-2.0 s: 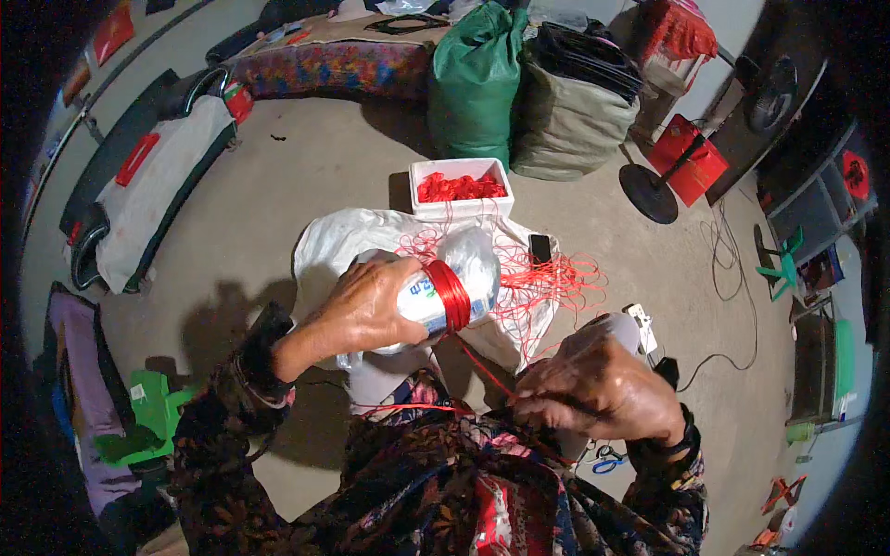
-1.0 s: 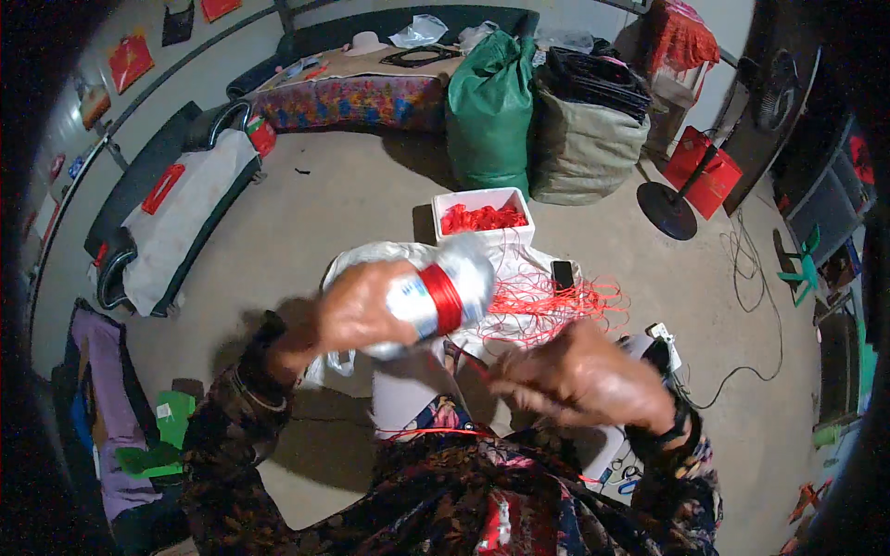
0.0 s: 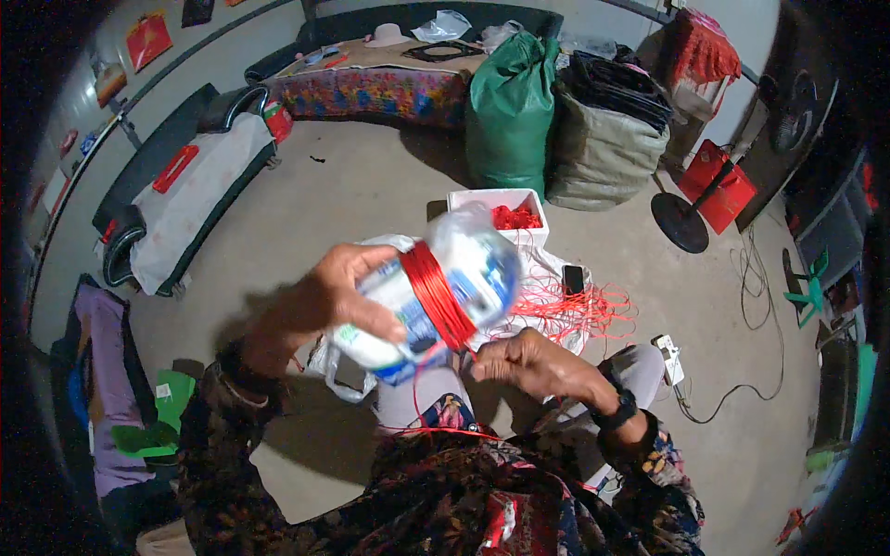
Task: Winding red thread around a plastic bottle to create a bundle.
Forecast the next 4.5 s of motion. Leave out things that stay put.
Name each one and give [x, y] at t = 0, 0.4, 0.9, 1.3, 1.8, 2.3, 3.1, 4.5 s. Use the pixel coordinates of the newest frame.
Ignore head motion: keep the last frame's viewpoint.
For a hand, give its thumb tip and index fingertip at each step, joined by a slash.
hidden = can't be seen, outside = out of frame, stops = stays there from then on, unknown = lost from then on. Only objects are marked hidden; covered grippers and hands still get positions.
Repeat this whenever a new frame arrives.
white and blue plastic package: [428, 296] [474, 381] [461, 385] [403, 333] [418, 309] [471, 368] [426, 326] [434, 359]
red thread: [438, 295] [476, 386] [471, 388] [417, 330] [433, 309] [479, 377] [446, 324] [444, 351]
left hand: [404, 339]/[423, 279] [425, 418]/[458, 347] [423, 424]/[459, 368] [390, 365]/[407, 324] [401, 344]/[415, 293] [432, 427]/[460, 349] [409, 363]/[423, 302] [428, 387]/[421, 349]
right hand: [484, 377]/[479, 372] [498, 306]/[485, 299] [478, 312]/[480, 318] [471, 384]/[472, 382] [467, 385]/[460, 381] [502, 320]/[490, 322] [469, 378]/[465, 367] [477, 409]/[473, 416]

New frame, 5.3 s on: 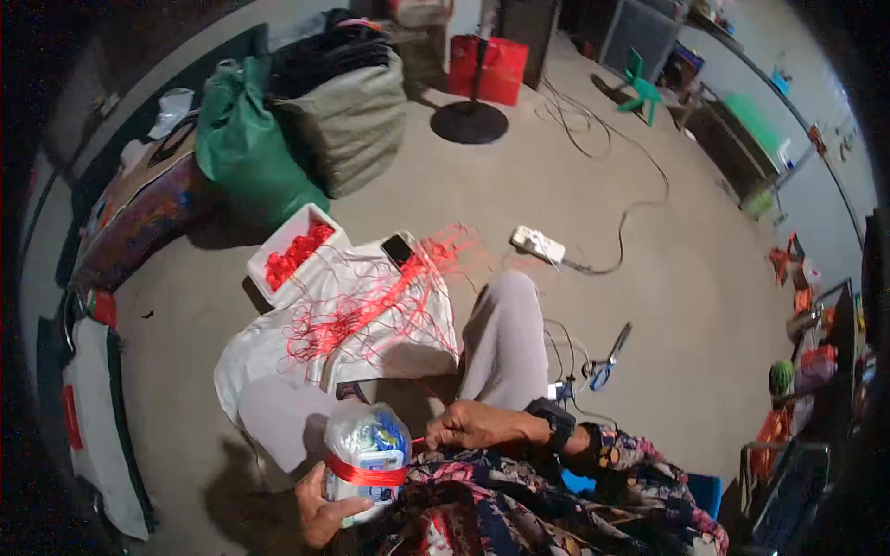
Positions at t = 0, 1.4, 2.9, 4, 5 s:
white and blue plastic package: [366, 461] [414, 451] [317, 433] [359, 423] [277, 267]
red thread: [367, 473] [412, 485] [334, 432] [357, 429] [321, 234]
left hand: [368, 505]/[347, 460] [408, 503]/[396, 435] [324, 495]/[311, 411] [343, 475]/[321, 415] [265, 281]/[277, 228]
right hand: [437, 440]/[440, 447] [459, 462]/[427, 429] [367, 381]/[351, 377] [295, 343]/[295, 340] [360, 245]/[355, 252]

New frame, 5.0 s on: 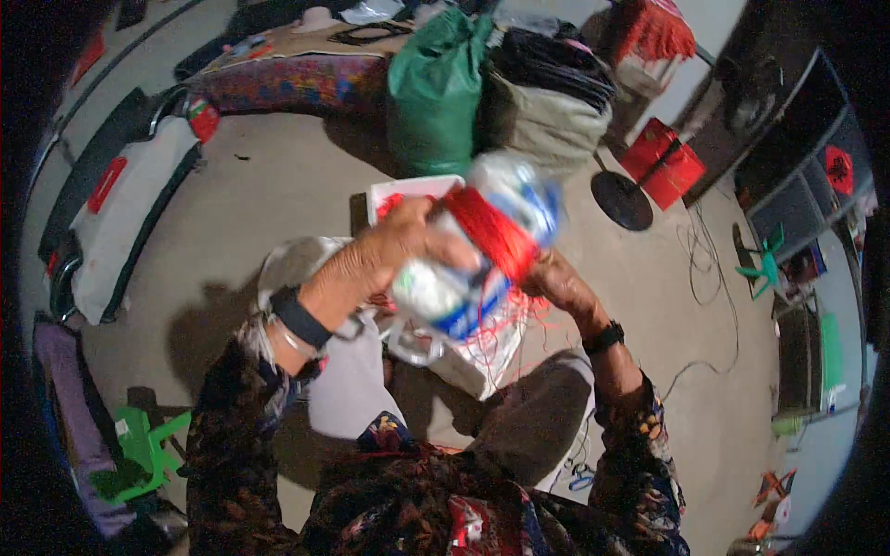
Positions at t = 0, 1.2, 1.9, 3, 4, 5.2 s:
white and blue plastic package: [473, 250] [422, 242] [447, 497] [467, 434] [413, 372] [438, 449]
red thread: [492, 234] [434, 223] [460, 500] [457, 420] [429, 353] [438, 452]
left hand: [466, 259]/[485, 212] [402, 250]/[427, 206] [424, 520]/[450, 488] [434, 491]/[469, 400] [382, 421]/[393, 327] [382, 473]/[423, 418]
right hand: [520, 268]/[510, 269] [580, 441]/[573, 425] [478, 477]/[489, 466] [501, 422]/[488, 400] [465, 439]/[462, 438] [500, 274]/[503, 267]

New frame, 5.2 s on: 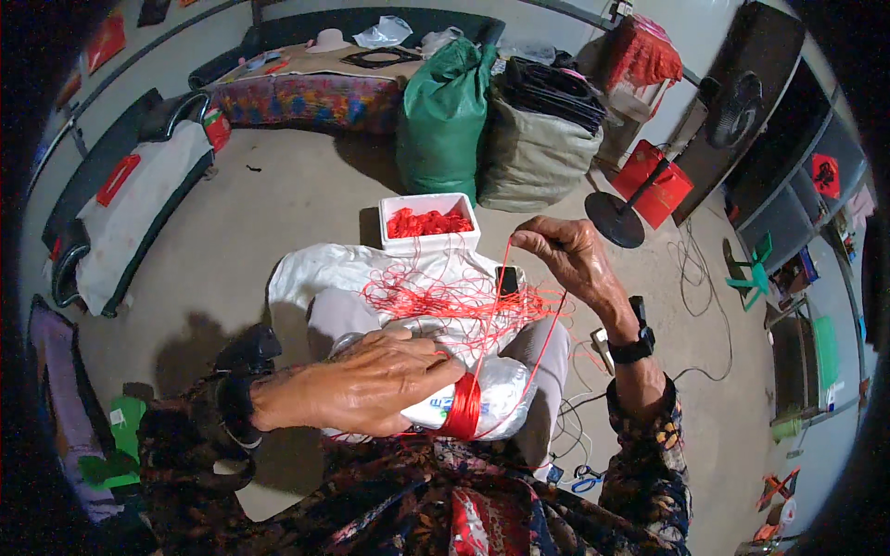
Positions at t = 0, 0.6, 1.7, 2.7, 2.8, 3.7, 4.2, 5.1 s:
white and blue plastic package: [466, 400] [400, 316] [323, 336] [221, 336] [236, 344] [227, 365] [202, 348] [286, 374]
red thread: [464, 406] [401, 322] [308, 344] [255, 309] [240, 335] [228, 356] [213, 316] [283, 369]
left hand: [410, 427]/[452, 370] [363, 341]/[392, 297] [304, 369]/[308, 319] [218, 371]/[225, 313] [235, 374]/[234, 326] [229, 398]/[233, 355] [186, 375]/[188, 338] [281, 415]/[283, 339]
right hand: [520, 241]/[521, 241] [579, 217]/[574, 211] [446, 159]/[452, 148] [366, 395]/[356, 391] [342, 404]/[328, 402] [303, 387]/[296, 383] [288, 394]/[286, 388] [269, 307]/[279, 305]

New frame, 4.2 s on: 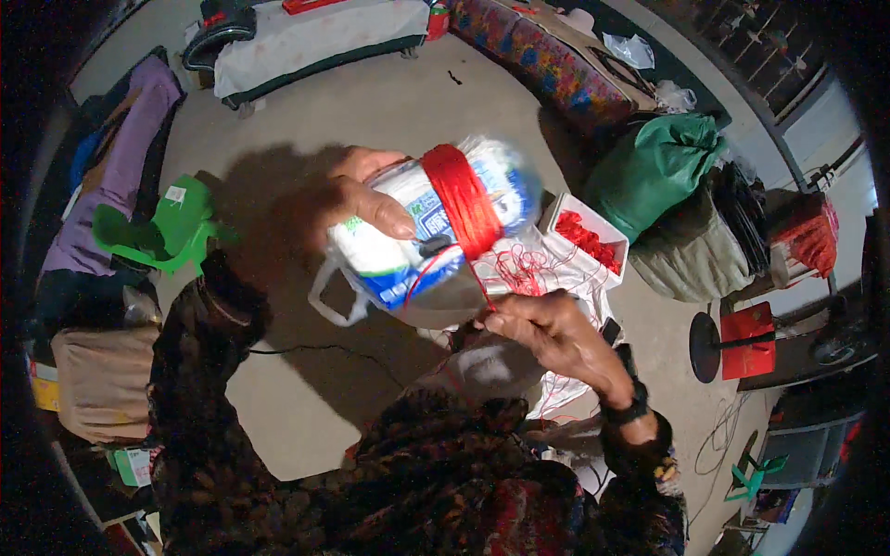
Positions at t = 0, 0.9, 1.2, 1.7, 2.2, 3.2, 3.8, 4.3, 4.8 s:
white and blue plastic package: [434, 220] [494, 307] [509, 204] [569, 173] [573, 172] [650, 304] [643, 247] [670, 365] [633, 361]
red thread: [463, 199] [515, 308] [527, 193] [581, 158] [640, 126] [578, 258] [580, 179] [669, 364] [623, 355]
left hand: [392, 231]/[416, 195] [461, 340]/[508, 272] [467, 234]/[499, 158] [558, 170]/[564, 156] [548, 171]/[557, 135] [646, 312]/[642, 273] [626, 249]/[628, 202] [667, 375]/[672, 333] [623, 364]/[630, 330]
right hand: [494, 330]/[484, 320] [556, 249]/[552, 250] [530, 257]/[524, 272] [644, 229]/[634, 234] [777, 266]/[774, 254] [772, 421]/[765, 417] [792, 448]/[792, 439] [662, 395]/[689, 357] [631, 399]/[612, 393]

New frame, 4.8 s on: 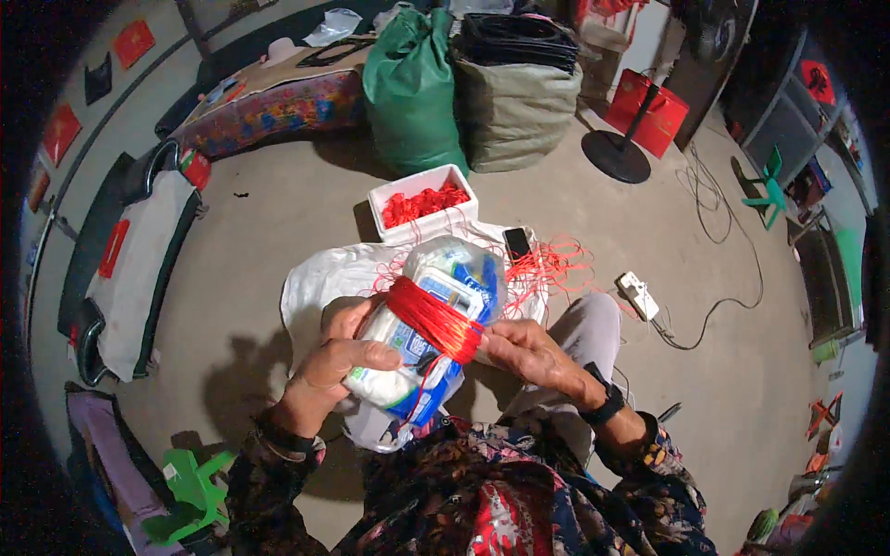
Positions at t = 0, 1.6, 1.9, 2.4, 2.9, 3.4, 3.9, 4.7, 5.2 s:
white and blue plastic package: [426, 331] [384, 345] [422, 376] [447, 412] [455, 407] [436, 373] [404, 343] [444, 389] [379, 336]
red thread: [435, 320] [388, 348] [456, 369] [469, 410] [460, 409] [417, 377] [394, 348] [437, 397] [376, 338]
left hand: [394, 361]/[409, 301] [369, 392]/[359, 297] [398, 434]/[386, 358] [418, 464]/[417, 381] [419, 439]/[434, 380] [410, 412]/[412, 356] [385, 380]/[382, 323] [415, 432]/[422, 363] [368, 380]/[368, 323]
right hand: [483, 344]/[469, 351] [456, 404]/[449, 398] [435, 324]/[431, 327] [422, 313]/[423, 311] [444, 323]/[445, 322] [432, 346]/[427, 344] [445, 396]/[439, 391] [426, 336]/[433, 331] [441, 393]/[433, 390]

